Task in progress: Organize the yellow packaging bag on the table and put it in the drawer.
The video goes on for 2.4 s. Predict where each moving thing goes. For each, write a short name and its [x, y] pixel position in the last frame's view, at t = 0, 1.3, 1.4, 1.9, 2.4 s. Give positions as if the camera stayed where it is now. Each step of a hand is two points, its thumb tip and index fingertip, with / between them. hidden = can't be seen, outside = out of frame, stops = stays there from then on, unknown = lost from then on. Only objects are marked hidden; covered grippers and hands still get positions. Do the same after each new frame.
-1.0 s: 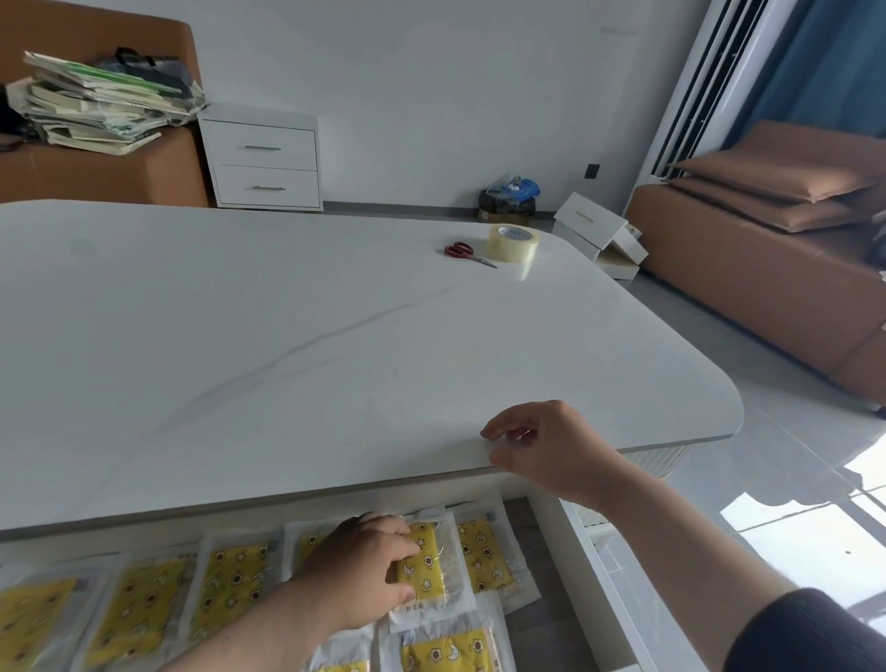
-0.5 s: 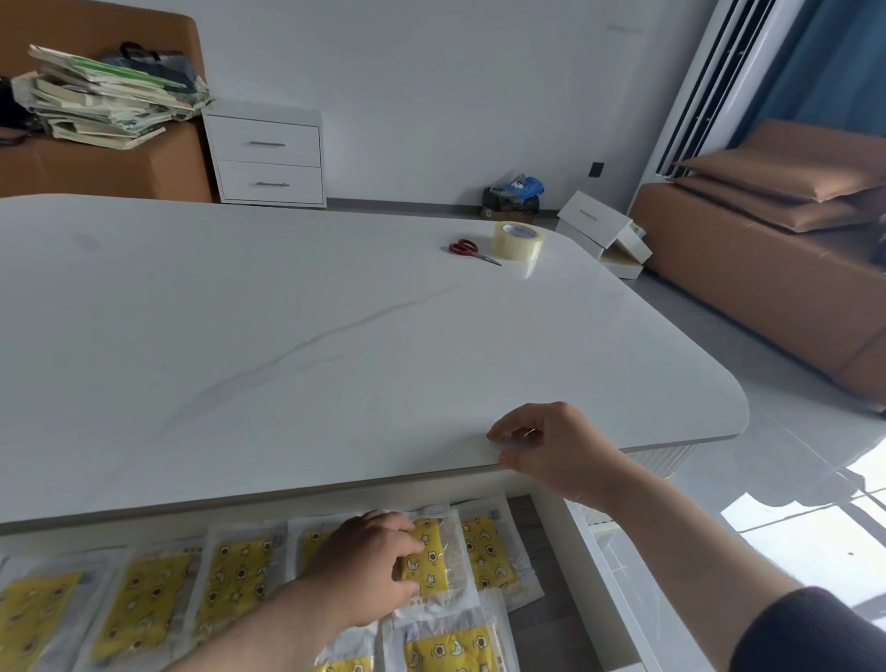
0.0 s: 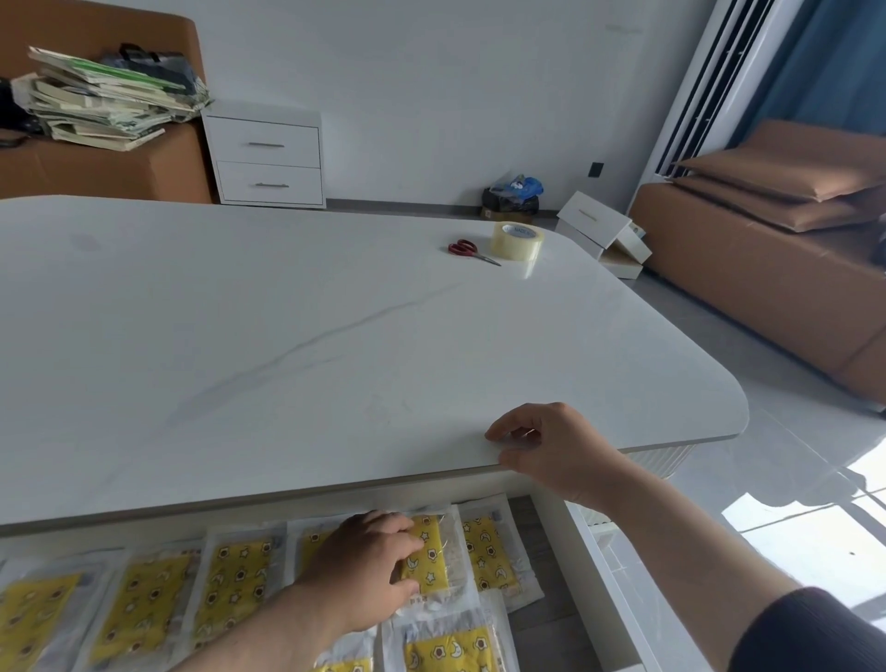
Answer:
left hand: [424, 570]/[434, 518] [424, 575]/[441, 526] [424, 575]/[440, 525] [402, 615]/[416, 574] [409, 568]/[429, 531]

